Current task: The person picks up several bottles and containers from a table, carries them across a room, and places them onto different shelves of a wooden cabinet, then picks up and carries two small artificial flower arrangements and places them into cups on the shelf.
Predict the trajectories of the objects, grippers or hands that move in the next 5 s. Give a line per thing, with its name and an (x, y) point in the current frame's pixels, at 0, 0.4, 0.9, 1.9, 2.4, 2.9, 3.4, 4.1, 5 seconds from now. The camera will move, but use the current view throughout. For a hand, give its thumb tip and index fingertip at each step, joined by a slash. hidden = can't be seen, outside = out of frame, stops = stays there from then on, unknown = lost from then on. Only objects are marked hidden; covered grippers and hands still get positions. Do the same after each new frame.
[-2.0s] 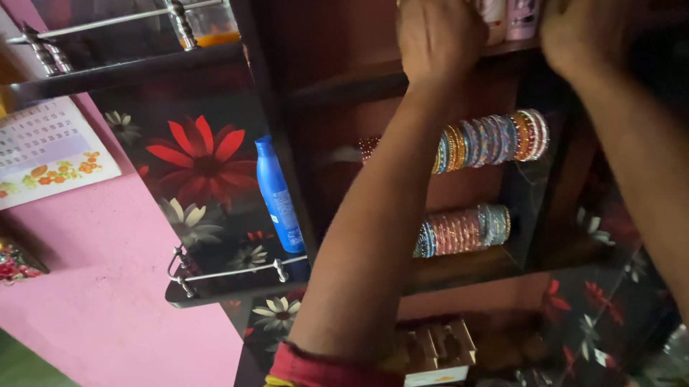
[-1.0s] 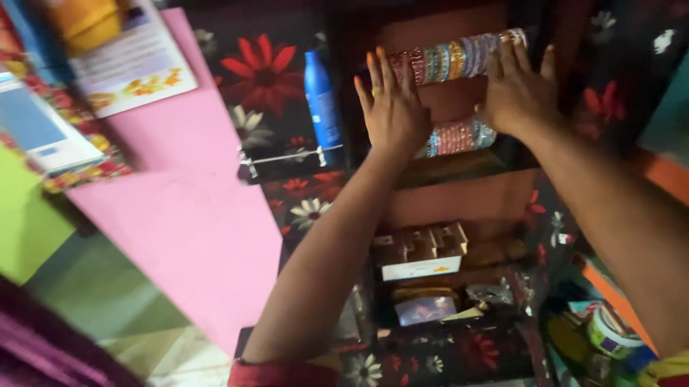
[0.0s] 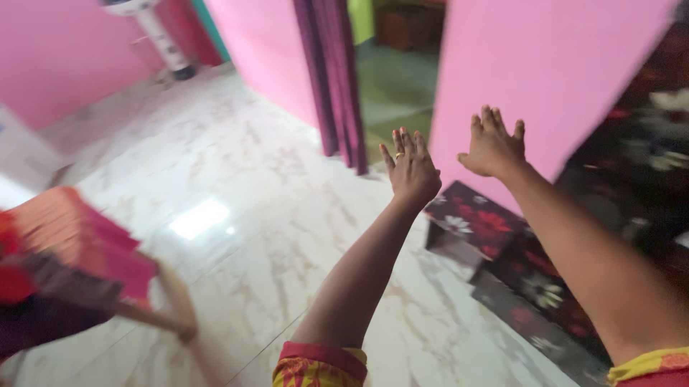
left hand: (436, 172)/(413, 131) (298, 191)/(275, 163) (205, 192)/(170, 175) (106, 162)/(66, 160) (81, 138)/(42, 134) (33, 146)/outside outside outside outside
right hand: (459, 159)/(477, 114) (304, 187)/(308, 149) (212, 189)/(202, 159) (105, 161)/(81, 144) (81, 134)/(59, 121) (30, 142)/(3, 132) outside outside outside

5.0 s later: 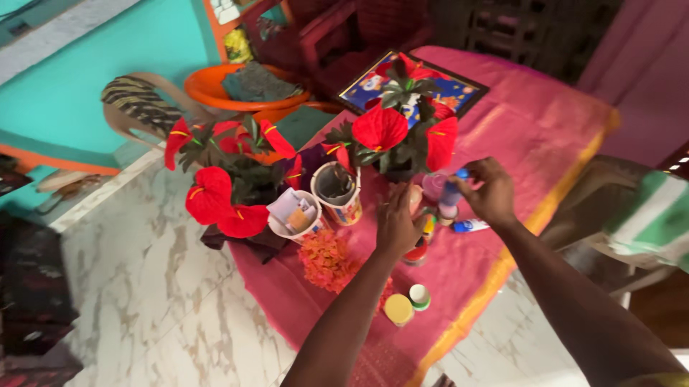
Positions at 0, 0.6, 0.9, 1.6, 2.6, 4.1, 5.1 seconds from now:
blue plastic oil bottle: (453, 189) (396, 215) (392, 235) (378, 256) (382, 273) (345, 340) outside
small white bottle with blue cap: (469, 226) (469, 226) (464, 234) (440, 216) (395, 272) outside outside
small pink-topped cosmetic jar stack: (447, 213) (447, 213) (447, 213) (447, 213) (417, 221) (386, 207) outside
left hand: (431, 216)/(413, 186) (416, 224)/(401, 215) (419, 243)/(402, 232) (420, 260)/(399, 256) (424, 277)/(384, 270) (407, 373)/(364, 367) outside
right hand: (452, 181)/(465, 172) (473, 208)/(471, 199) (468, 232)/(463, 216) (433, 231)/(436, 215) (439, 245)/(426, 208) (415, 251)/(407, 211) outside

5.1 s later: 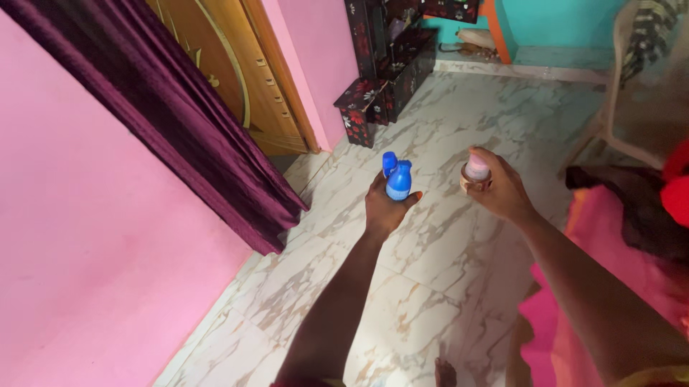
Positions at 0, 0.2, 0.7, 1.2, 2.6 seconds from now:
blue plastic oil bottle: (399, 183) (408, 139) (418, 56) outside outside
small white bottle with blue cap: (389, 164) (399, 123) (411, 43) outside outside
small pink-topped cosmetic jar stack: (476, 173) (473, 131) (475, 54) outside outside
left hand: (420, 194)/(396, 169) (425, 150)/(407, 130) (432, 67)/(417, 53) outside outside
right hand: (471, 182)/(476, 149) (467, 139)/(473, 110) (470, 64)/(477, 40) (498, 8)/outside outside

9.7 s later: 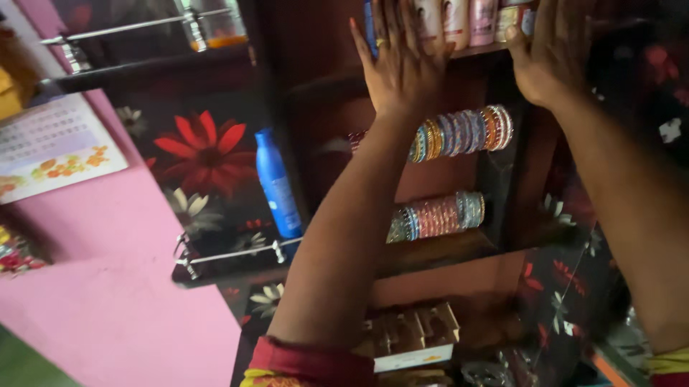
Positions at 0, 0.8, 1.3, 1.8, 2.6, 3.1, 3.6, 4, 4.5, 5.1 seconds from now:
left hand: (447, 41)/outside (402, 257)/(359, 182) outside outside unknown
right hand: (511, 39)/outside (432, 239)/(437, 180) outside/(311, 346) outside outside unknown

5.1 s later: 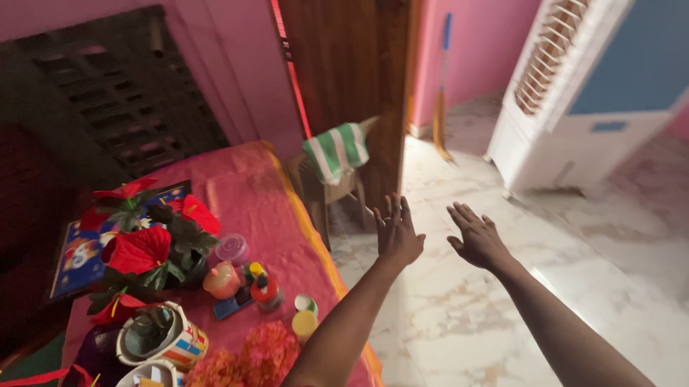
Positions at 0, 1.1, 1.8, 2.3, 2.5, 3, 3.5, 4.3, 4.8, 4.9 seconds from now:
round translucent purple container: (231, 250) (231, 250) (264, 173) (254, 183) (254, 177) (251, 193) (280, 248) (281, 243) (295, 230) (295, 231)
peach pot with knobbed lid: (222, 281) (222, 281) (222, 281) (222, 281) (222, 281) (232, 243) (241, 212) (252, 184) (288, 181) (287, 181)
left hand: (423, 235)/(399, 196) (286, 184)/(251, 178) (272, 190)/(238, 199) (282, 207)/(252, 223) (278, 207)/(251, 224) (255, 184)/(242, 215) (288, 220)/(292, 238) (288, 230)/(294, 237) (292, 232)/(291, 229) (293, 231)/(295, 229)
right hand: (448, 238)/(450, 206) (301, 168)/(282, 154) (276, 181)/(252, 175) (262, 190)/(242, 178) (262, 184)/(242, 171) (272, 170)/(236, 157) (247, 210)/(220, 215) (277, 175)/(228, 162) (320, 164)/(260, 157) (314, 159)/(256, 157)

